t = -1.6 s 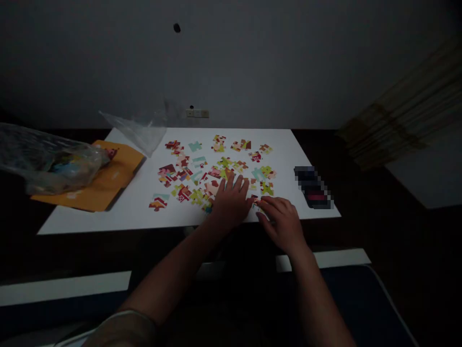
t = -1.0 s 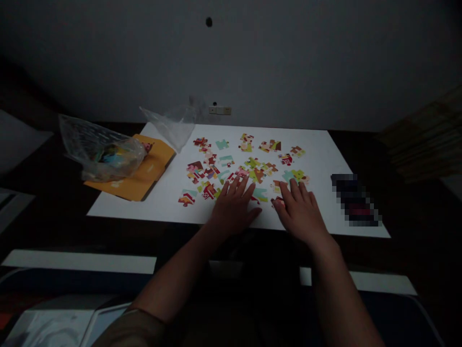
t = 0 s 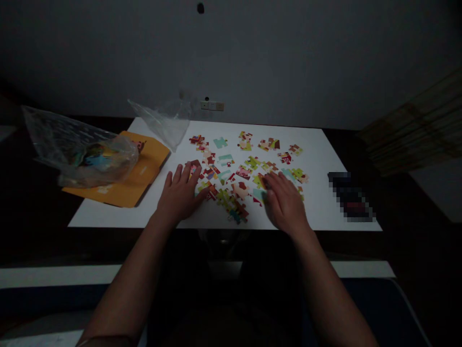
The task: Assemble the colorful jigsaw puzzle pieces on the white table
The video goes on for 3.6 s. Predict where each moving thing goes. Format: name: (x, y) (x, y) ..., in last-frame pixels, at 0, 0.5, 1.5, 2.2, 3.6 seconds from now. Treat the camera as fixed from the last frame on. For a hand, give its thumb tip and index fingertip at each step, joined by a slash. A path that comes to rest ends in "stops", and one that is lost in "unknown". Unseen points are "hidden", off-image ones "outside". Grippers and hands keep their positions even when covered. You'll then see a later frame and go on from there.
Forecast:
left hand: (206, 189)/(199, 169) (209, 189)/(201, 169) (212, 189)/(187, 164) (196, 138)/(204, 140) (197, 133)/(207, 143)
right hand: (271, 192)/(266, 176) (266, 189)/(275, 175) (274, 188)/(275, 174) (282, 151)/(281, 146) (276, 153)/(274, 150)

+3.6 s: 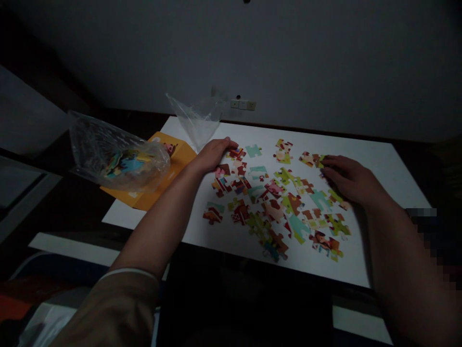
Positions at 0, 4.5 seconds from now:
left hand: (230, 138)/(239, 149) (223, 196)/(216, 187)
right hand: (323, 169)/(320, 165) (333, 161)/(334, 151)

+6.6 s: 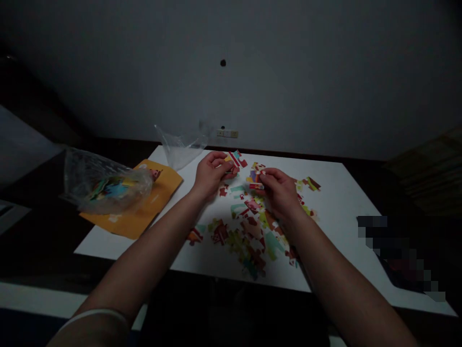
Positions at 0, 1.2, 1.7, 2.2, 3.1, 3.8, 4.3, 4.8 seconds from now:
purple, yellow and red puzzle piece: (256, 179) (244, 183) stops
left hand: (236, 163)/(225, 158) (237, 169)/(233, 162) (237, 169)/(233, 162) stops
right hand: (257, 174)/(261, 172) (245, 187)/(246, 185) (240, 188)/(245, 188) (245, 183)/(249, 185) (243, 186)/(246, 187) stops

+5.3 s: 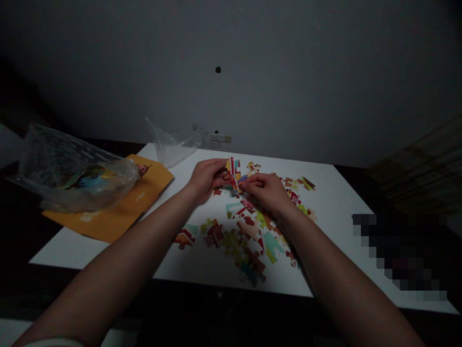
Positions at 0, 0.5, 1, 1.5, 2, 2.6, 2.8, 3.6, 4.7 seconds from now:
red, white, yellow and teal striped puzzle piece: (232, 167) (230, 166) (228, 176) (242, 171) (240, 173) (243, 173) (243, 172) (243, 169) (251, 179)
purple, yellow and red puzzle piece: (241, 181) (241, 182) (250, 177) (252, 182) (252, 182) (252, 184) (253, 183) (259, 173) (243, 168)
left hand: (231, 164)/(231, 164) (232, 167)/(230, 166) (233, 173)/(231, 168) (247, 177)/(235, 165) (249, 176)/(230, 169) (246, 168)/(233, 169) (241, 166)/(233, 171) (246, 173)/(233, 169) (249, 172)/(239, 167)
right hand: (240, 187)/(243, 187) (243, 184)/(244, 184) (254, 175)/(254, 173) (252, 175)/(250, 172) (252, 174)/(253, 175) (249, 173)/(249, 178) (251, 172)/(252, 176) (261, 170)/(259, 166) (263, 160)/(247, 173)

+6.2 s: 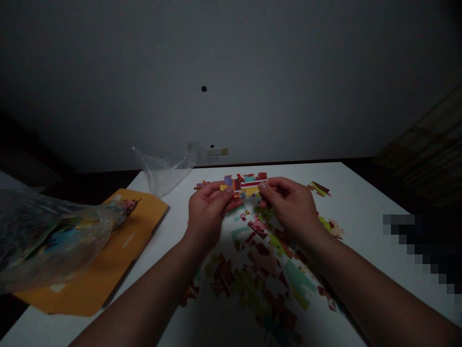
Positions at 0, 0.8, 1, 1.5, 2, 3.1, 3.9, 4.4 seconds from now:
red, white, yellow and teal striped puzzle piece: (250, 186) (261, 184) (254, 202) stops
purple, yellow and red puzzle piece: (229, 184) (217, 184) (202, 181) (198, 187) (198, 187) (198, 188) hidden hidden
puzzle piece with pink pig picture: (258, 227) (258, 227) (258, 227) (258, 227) (256, 225) (260, 199) (262, 180) (263, 181)
left hand: (238, 187)/(232, 185) (225, 183)/(218, 177) (208, 180)/(206, 173) (200, 186)/(195, 181) (199, 188)/(198, 181) (189, 188)/(193, 175) (216, 199)/(214, 191) (221, 199)/(220, 191)
right hand: (254, 185)/(257, 189) (265, 181)/(266, 175) (259, 196)/(255, 193) (252, 205)/(247, 202) (253, 226)/(246, 216) (263, 199)/(259, 192) (263, 184)/(268, 178) (264, 183)/(270, 177)

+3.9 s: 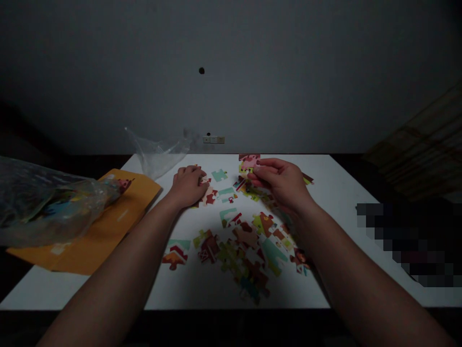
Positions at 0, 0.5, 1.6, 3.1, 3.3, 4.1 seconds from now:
puzzle piece with pink pig picture: (249, 165) (250, 166) (251, 175) (284, 145) (273, 153) (234, 184)
yellow and pink patterned puzzle piece: (205, 181) (208, 180) (209, 181) (208, 181) (210, 182) (222, 186)
left hand: (207, 183)/(206, 177) (212, 184)/(212, 177) (216, 186)/(214, 176) (217, 185)/(217, 177) (218, 185)/(216, 178) (228, 184)/(223, 184)
right hand: (250, 169)/(256, 164) (251, 167)/(257, 162) (252, 167)/(250, 162) (291, 149)/(295, 150) unknown

